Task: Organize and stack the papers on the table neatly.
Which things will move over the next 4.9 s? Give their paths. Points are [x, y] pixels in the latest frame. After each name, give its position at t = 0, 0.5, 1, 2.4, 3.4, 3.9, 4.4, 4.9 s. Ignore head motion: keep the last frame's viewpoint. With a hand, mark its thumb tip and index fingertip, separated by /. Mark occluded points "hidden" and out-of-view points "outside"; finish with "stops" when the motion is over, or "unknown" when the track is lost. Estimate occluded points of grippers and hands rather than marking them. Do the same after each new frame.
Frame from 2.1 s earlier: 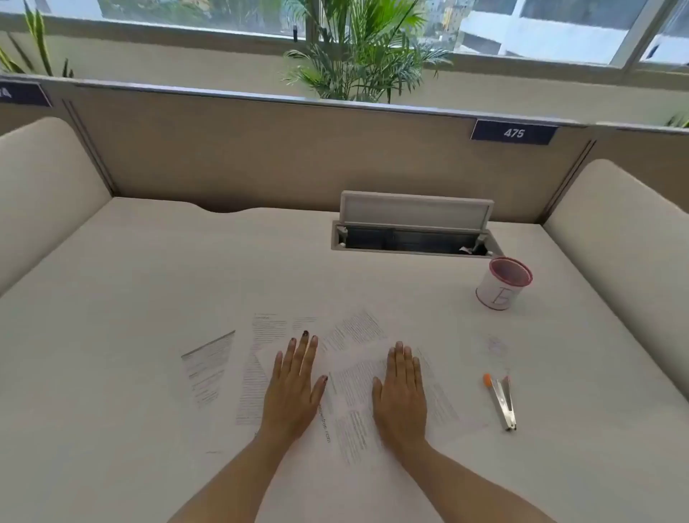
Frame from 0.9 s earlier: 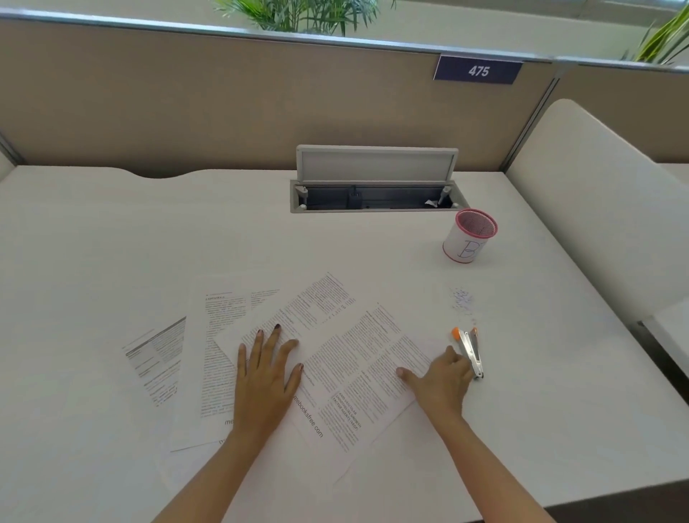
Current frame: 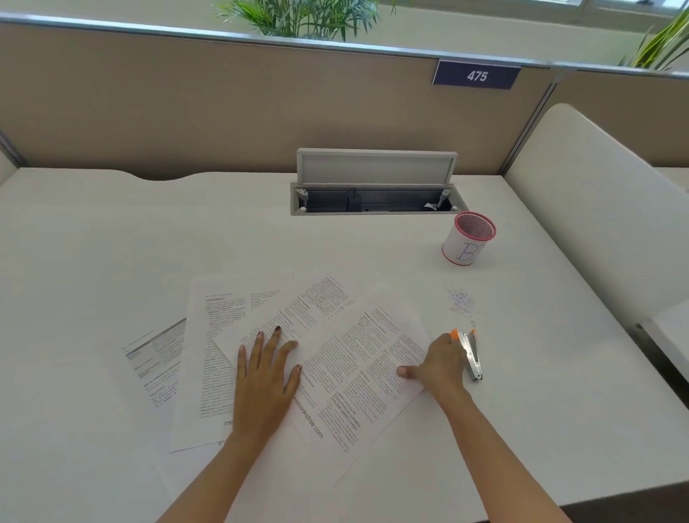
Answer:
printed paper sheet: [353, 375] [349, 343] [292, 355] [278, 366] [265, 371] hidden hidden hidden
printed paper sheet: [299, 321] [299, 321] [299, 321] [307, 256] [307, 337] [307, 372] [300, 299] [307, 296]
left hand: [296, 369]/[292, 348] [290, 333]/[272, 311] [250, 340]/[260, 339] [233, 347]/[241, 341] [254, 345]/[260, 341] [254, 342]/[267, 340] [233, 292]/[234, 285] [252, 310]/[244, 294]
right hand: [394, 367]/[440, 345] [411, 312]/[411, 310] [392, 291]/[394, 290] [370, 174]/[367, 179] [373, 260]/[370, 263] [339, 292]/[345, 292] [354, 249]/[355, 255] [356, 290]/[359, 291]

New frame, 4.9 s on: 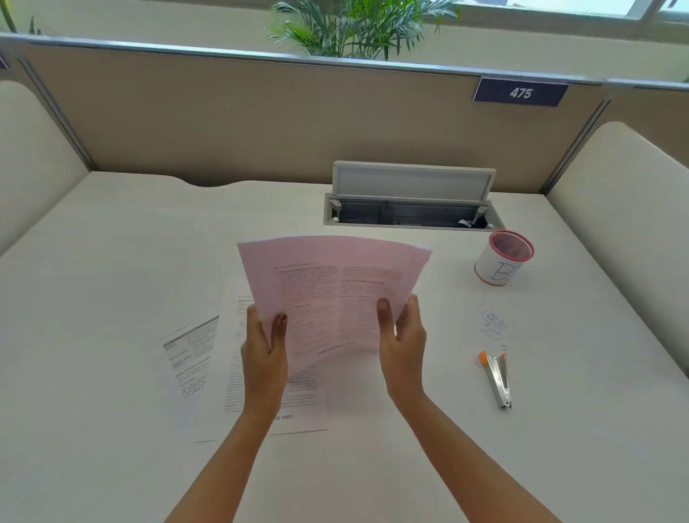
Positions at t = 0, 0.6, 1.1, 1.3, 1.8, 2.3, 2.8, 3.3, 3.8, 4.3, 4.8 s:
printed paper sheet: [334, 304] [323, 303] [226, 340] [196, 355] [183, 366] [195, 361] [221, 355] [207, 336] hidden hidden hidden
printed paper sheet: [269, 372] [269, 372] [269, 372] [269, 372] [245, 353] [263, 350] [297, 292] [223, 357] [214, 331] [234, 329] [263, 303]
left hand: [280, 312]/[274, 297] [274, 336]/[281, 328] [188, 378]/[198, 373] [159, 395]/[166, 385] [150, 407]/[154, 394] [160, 401]/[167, 393] [188, 387]/[195, 381] [237, 373]/[243, 358] [227, 334]/[245, 322] [212, 323]/[234, 311] [241, 333]/[243, 327]
right hand: [382, 301]/[385, 303] [369, 326]/[371, 332] [340, 353]/[336, 338] [295, 371]/[330, 343] [297, 384]/[320, 355] [360, 342]/[360, 344] [410, 285]/[411, 283] [361, 323]/[359, 324] [356, 331]/[355, 323] [352, 337]/[356, 331] [349, 335]/[347, 328]

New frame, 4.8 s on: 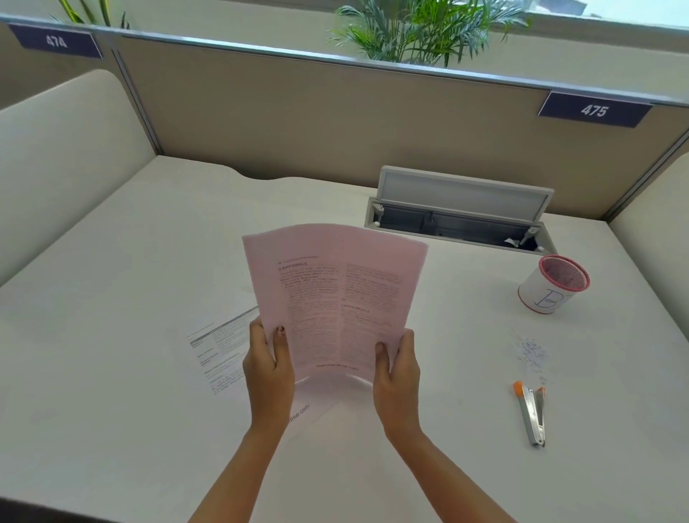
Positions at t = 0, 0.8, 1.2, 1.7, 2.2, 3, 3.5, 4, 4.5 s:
printed paper sheet: [336, 307] [254, 380] [251, 384] [268, 386] [286, 297] [307, 321] [306, 325] [320, 320] [331, 334]
left hand: [278, 325]/[279, 318] [205, 389]/[195, 393] [222, 383]/[175, 385] [224, 385]/[189, 386] [217, 316]/[213, 313] [223, 299]/[230, 300] [209, 253]/[224, 263] [219, 262]/[237, 268] [268, 319]/[272, 322]
right hand: [380, 342]/[380, 335] [297, 342]/[299, 334] [295, 348]/[299, 339] [297, 359]/[297, 357] [342, 302]/[347, 307] [373, 321]/[363, 327] [379, 307]/[374, 311] [404, 265]/[401, 259] [390, 309]/[386, 305]

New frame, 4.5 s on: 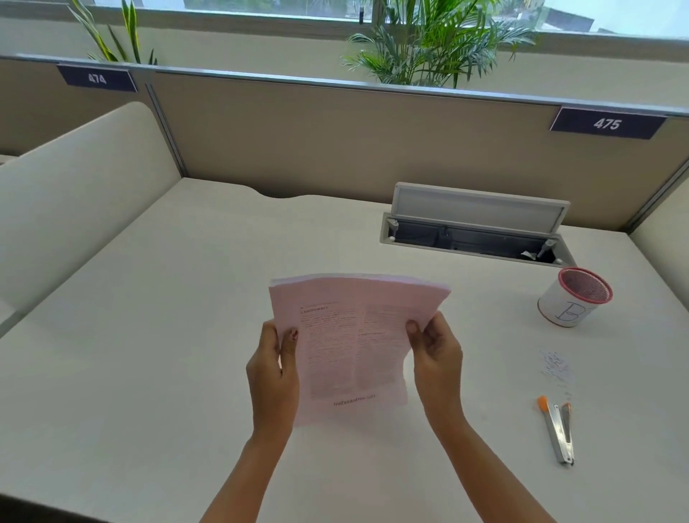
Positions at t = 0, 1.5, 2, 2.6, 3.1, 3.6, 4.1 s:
printed paper sheet: [353, 345] [362, 314] [361, 312] [363, 306] [372, 292] [386, 299] [395, 354]
left hand: [292, 331]/[296, 334] [310, 349]/[311, 339] [313, 359]/[316, 351] [327, 351]/[332, 343] [364, 356]/[366, 344] [379, 359]/[379, 345] [384, 382]/[384, 376]
right hand: [410, 321]/[406, 317] [402, 359]/[399, 350] [406, 368]/[401, 362] [409, 376]/[413, 358] [414, 357]/[412, 343] [480, 323]/[471, 312] [483, 348]/[481, 339]

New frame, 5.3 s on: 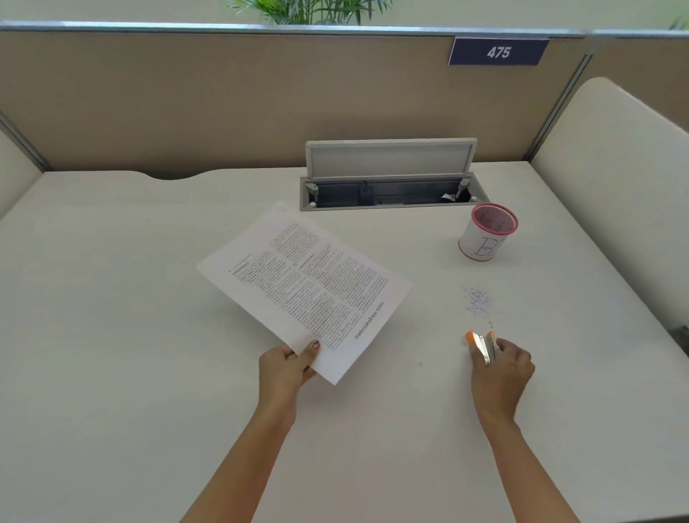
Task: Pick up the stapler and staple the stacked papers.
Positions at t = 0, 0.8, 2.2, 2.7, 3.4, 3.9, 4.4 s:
printed paper sheet: [307, 286] [308, 255] [272, 168] [266, 162] [281, 183] [294, 202] [302, 208]
silver and orange stapler: [483, 348] [409, 361] [350, 384] [349, 387] [471, 336] [497, 364] [487, 375]
left hand: [317, 345]/[317, 339] [322, 318]/[321, 309] [322, 296]/[321, 287] [321, 289]/[319, 280] [321, 290]/[321, 279] [325, 297]/[324, 287] [331, 296]/[330, 284]
right hand: [474, 344]/[499, 345] [407, 348]/[397, 345] [354, 363]/[347, 354] [360, 357]/[358, 342] [468, 330]/[484, 315] [492, 353]/[503, 354] [464, 336]/[475, 317]

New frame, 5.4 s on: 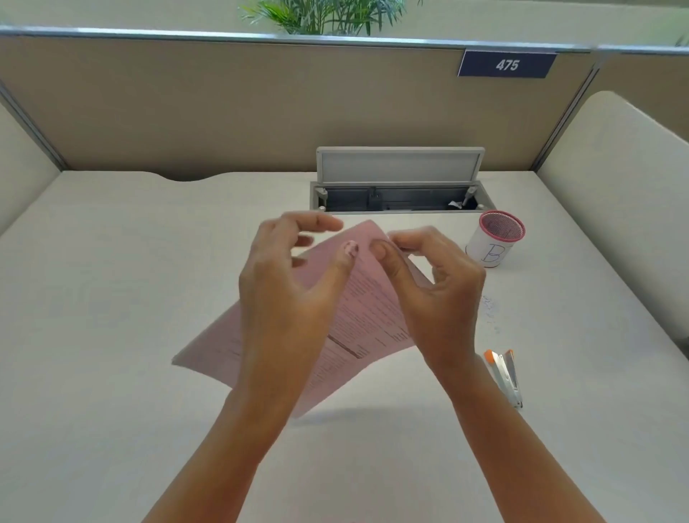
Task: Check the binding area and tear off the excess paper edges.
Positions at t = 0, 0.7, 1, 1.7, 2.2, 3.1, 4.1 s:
printed paper sheet: [328, 318] [334, 315] [339, 320] [341, 324] [339, 322] [341, 311] [325, 299]
left hand: [365, 240]/[344, 223] [356, 211]/[365, 223] [376, 225]/[370, 228] [361, 221]/[368, 234] [378, 227]/[366, 224] [346, 231]/[349, 223] [299, 215]/[287, 199]
right hand: [379, 243]/[382, 240] [382, 226]/[365, 233] [384, 228]/[368, 229] [369, 238]/[370, 240] [375, 240]/[371, 231] [362, 228]/[369, 209] [368, 253]/[365, 240]

